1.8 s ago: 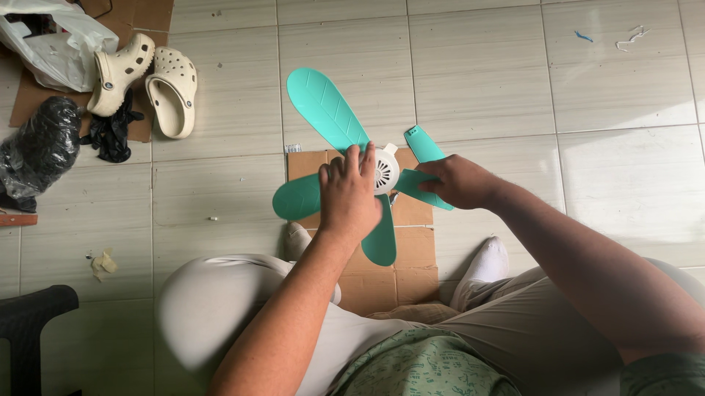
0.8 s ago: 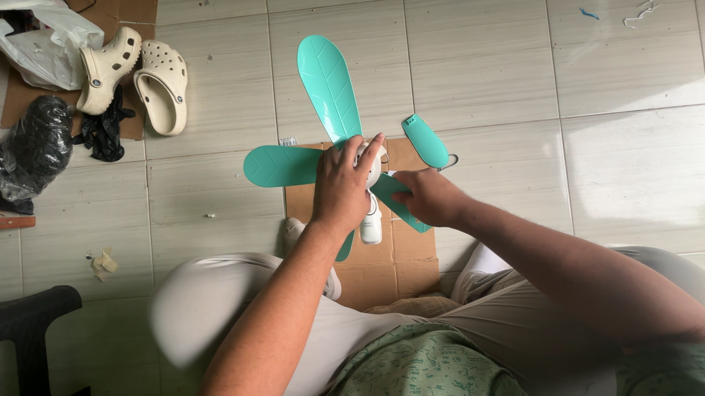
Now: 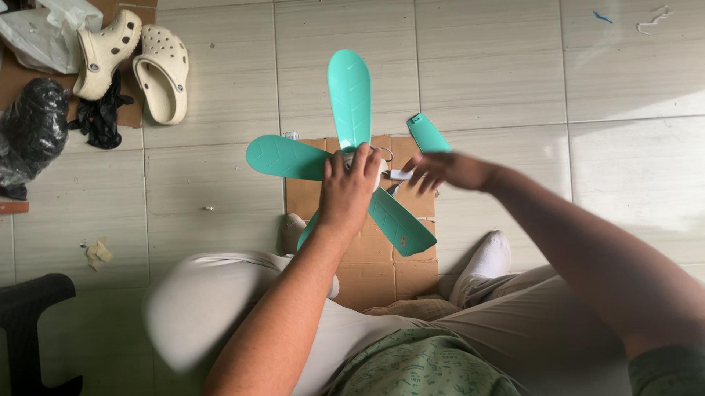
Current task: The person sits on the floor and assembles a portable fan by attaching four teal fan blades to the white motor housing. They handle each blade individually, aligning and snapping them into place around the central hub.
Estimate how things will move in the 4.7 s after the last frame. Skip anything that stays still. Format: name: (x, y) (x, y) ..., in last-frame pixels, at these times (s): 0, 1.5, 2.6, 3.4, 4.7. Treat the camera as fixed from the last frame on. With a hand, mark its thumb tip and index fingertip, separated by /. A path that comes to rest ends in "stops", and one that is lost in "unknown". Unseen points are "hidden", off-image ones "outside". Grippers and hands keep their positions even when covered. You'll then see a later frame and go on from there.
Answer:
teal fan blade with broken tip: (401, 224) (404, 226) (418, 232) (416, 231) (413, 227)
teal fan blade with round XL sticker: (430, 137) (438, 147) (464, 152) (457, 160) (438, 174)
left hand: (359, 187)/(375, 148) (367, 182)/(382, 148) (371, 181)/(380, 135) stops
right hand: (418, 156)/(408, 173) (432, 163)/(432, 158) (470, 154)/(478, 138) (475, 158)/(476, 173) (444, 180)/(426, 146)

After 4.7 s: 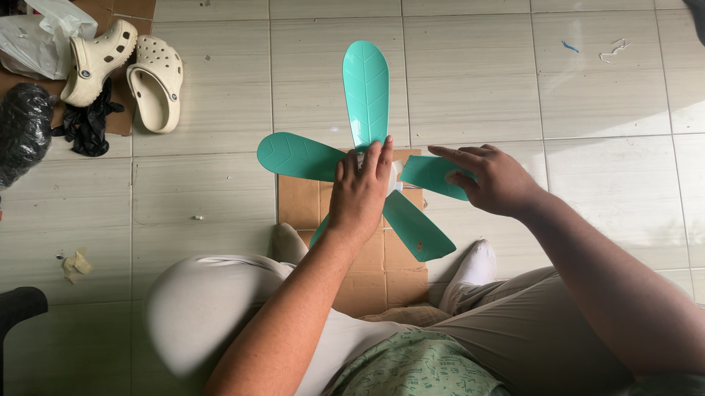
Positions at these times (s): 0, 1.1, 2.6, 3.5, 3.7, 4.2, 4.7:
white and teal clip fan: (377, 174) (393, 193) (379, 176) (424, 179) (439, 162) (520, 108) (509, 101)
teal fan blade with broken tip: (418, 228) (413, 257) (423, 232) (471, 231) (495, 224) (550, 195) (542, 193)
teal fan blade with round XL sticker: (441, 176) (453, 195) (454, 144) (517, 141) (539, 126) (638, 105) (617, 112)
teal fan blade: (300, 156) (329, 159) (312, 162) (342, 159) (353, 142) (434, 57) (422, 47)
teal fan blade: (319, 231) (320, 237) hidden (386, 247) (394, 239) (434, 172) (415, 160)
left hand: (370, 184)/(385, 137) (388, 197)/(414, 163) (372, 191)/(391, 141) (427, 215)/(448, 154) (427, 196)/(436, 160) (378, 190)/(366, 163) (388, 198)/(388, 195)
right hand: (447, 181)/(430, 148) (456, 197)/(429, 170) (470, 135)/(485, 106) (440, 185)/(428, 171) (458, 166)/(445, 158) (547, 116)/(512, 116) (544, 110)/(505, 116)

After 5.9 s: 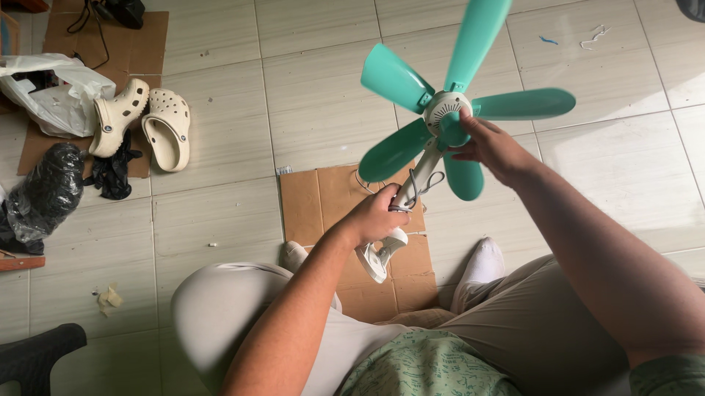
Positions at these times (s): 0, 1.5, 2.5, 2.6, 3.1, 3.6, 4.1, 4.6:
white and teal clip fan: (447, 113) (491, 162) (458, 188) (455, 190) (444, 170) (417, 132) (430, 139) (433, 139)
teal fan blade with broken tip: (394, 78) hidden hidden hidden hidden hidden (424, 60) (398, 75)
teal fan blade with round XL sticker: (477, 42) hidden hidden hidden hidden hidden (418, 206) (377, 154)
left hand: (406, 217)/(404, 205) (376, 178)/(367, 171) (410, 197)/(405, 173) (408, 196)/(405, 175) (391, 192)/(391, 185) (380, 169)/(378, 164) (387, 174)/(390, 185) (386, 178)/(390, 191)
right hand: (465, 112)/(448, 124) (463, 157)/(467, 135) (426, 179)/(431, 159) (426, 182)/(428, 159) (525, 101)/(487, 93) (468, 184)/(448, 180) (444, 174)/(442, 117) (431, 177)/(446, 141)

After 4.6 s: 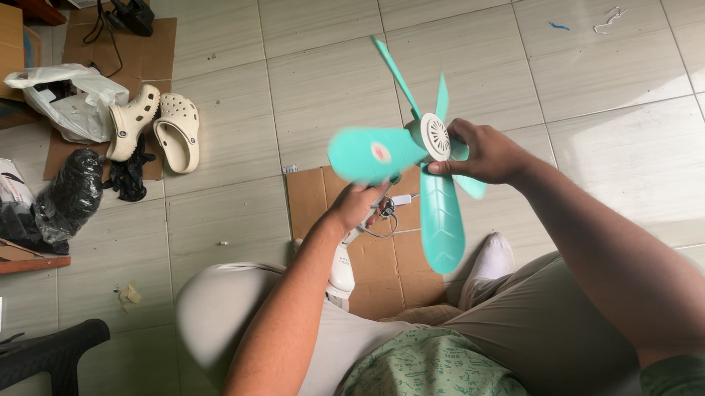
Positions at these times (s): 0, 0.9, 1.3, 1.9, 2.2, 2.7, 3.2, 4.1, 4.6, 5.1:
white and teal clip fan: (432, 137) (419, 127) (401, 127) (417, 119) (408, 133) (391, 178) (389, 188) stops
teal fan blade with broken tip: (394, 75) (398, 64) (386, 68) (402, 54) (384, 71) (335, 132) (333, 156) (328, 163) (331, 153) (330, 152)
teal fan blade with round XL sticker: (377, 154) (340, 107) (320, 111) (339, 111) (333, 137) (320, 215) (326, 235) (323, 241) (320, 233) (316, 231)
teal fan blade: hidden (462, 188) (456, 191) (472, 175) (466, 178) (453, 188) (450, 191) (453, 183) stops
teal fan blade: hidden (450, 106) (454, 103) (482, 81) (467, 86) (421, 106) (407, 120) (395, 128) (402, 119) (403, 122)
left hand: (386, 178)/(391, 191) (392, 181)/(392, 186) (397, 196)/(390, 183) (431, 283)/(443, 258) (428, 220)/(437, 208) (376, 198)/(407, 166) (390, 196)/(403, 167) (383, 201)/(394, 168) (382, 193)/(398, 163) (381, 193)/(401, 161)
right hand: (431, 176)/(446, 139) (434, 147)/(436, 145) (432, 151)/(430, 140) (449, 142)/(450, 129) (444, 152)/(443, 138) (428, 180)/(422, 170) (424, 186)/(419, 177) (417, 209)/(404, 174) stops

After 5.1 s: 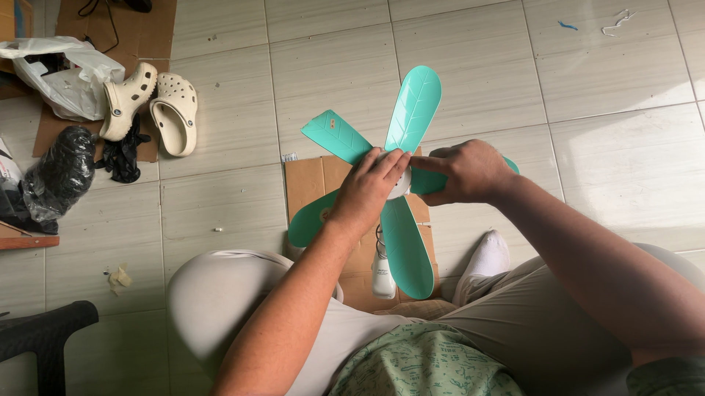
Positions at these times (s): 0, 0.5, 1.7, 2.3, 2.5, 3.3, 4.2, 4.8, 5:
white and teal clip fan: (391, 177) (391, 174) (387, 167) (363, 157) (363, 156) (369, 154) (374, 169) (379, 175) (380, 172)
teal fan blade with broken tip: (336, 136) (337, 134) (334, 121) (300, 124) (301, 125) (315, 125) (327, 121) (371, 104) (379, 99)
teal fan blade with round XL sticker: (317, 218) (316, 216) (306, 206) (290, 212) (291, 209) (302, 194) (300, 197) (305, 154) (319, 143)
teal fan blade: (464, 173) (463, 174) (466, 173) (466, 153) (456, 150) (425, 148) (419, 140) stops
teal fan blade: (413, 109) (414, 108) (415, 94) (371, 86) (370, 86) (379, 93) (402, 111) (453, 135) (454, 139)
left hand: (386, 181)/(409, 150) (385, 180)/(408, 150) (380, 174)/(408, 144) (355, 161)/(376, 126) (355, 160)/(374, 124) (365, 163)/(381, 127) (365, 174)/(394, 149) (353, 180)/(370, 140) (385, 204)/(385, 151)
right hand: (427, 197)/(412, 160) (425, 198)/(411, 160) (428, 193)/(409, 154) (469, 152)/(465, 112) (459, 150)/(466, 140) (432, 145)/(438, 147) (417, 117)/(393, 92) (427, 176)/(407, 144) (426, 179)/(406, 147)

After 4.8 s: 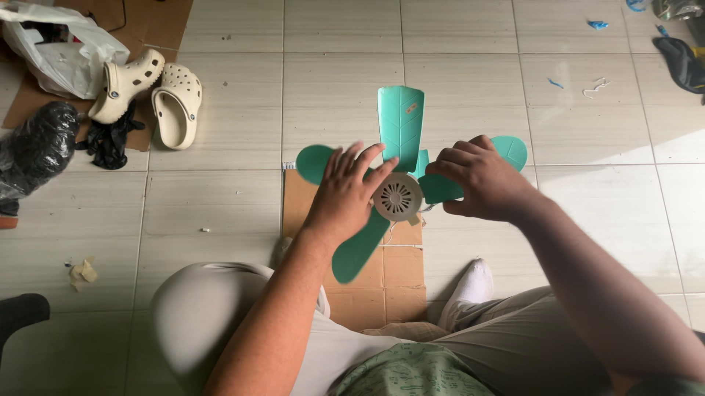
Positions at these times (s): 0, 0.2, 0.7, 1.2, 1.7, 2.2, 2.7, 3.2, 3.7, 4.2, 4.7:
white and teal clip fan: (398, 197) (399, 195) (395, 187) (394, 193) (395, 191) (389, 189) (386, 188) (386, 181) (390, 181) (388, 186) (396, 197)
teal fan blade with broken tip: (400, 126) (409, 124) (415, 115) (419, 130) (422, 129) (412, 126) (402, 123) (398, 121) (403, 126) (408, 128) (437, 160)
teal fan blade with round XL sticker: (326, 166) (342, 158) (331, 144) (335, 144) (340, 140) (331, 141) (323, 145) (326, 144) (335, 144) (335, 143) (372, 130)
teal fan blade: (476, 169) (478, 180) (484, 186) (479, 193) (488, 194) (504, 184) (492, 147) (457, 162) (440, 146) (433, 139) hidden
left hand: (369, 198)/(394, 162) (399, 227)/(409, 175) (402, 207)/(415, 161) (399, 204)/(420, 164) (398, 210)/(424, 166) (393, 202)/(416, 163) (392, 205)/(410, 157) (387, 204)/(407, 151) (388, 194)/(411, 150) (390, 193)/(410, 158) (397, 203)/(435, 188)
right hand: (445, 205)/(430, 171) (442, 207)/(428, 174) (436, 206)/(434, 171) (429, 216)/(423, 181) (430, 216)/(421, 178) (438, 209)/(433, 172) (476, 152)/(476, 113) (462, 174)/(462, 172) (446, 167)/(448, 167) (446, 151)/(453, 129) (445, 188)/(414, 155)

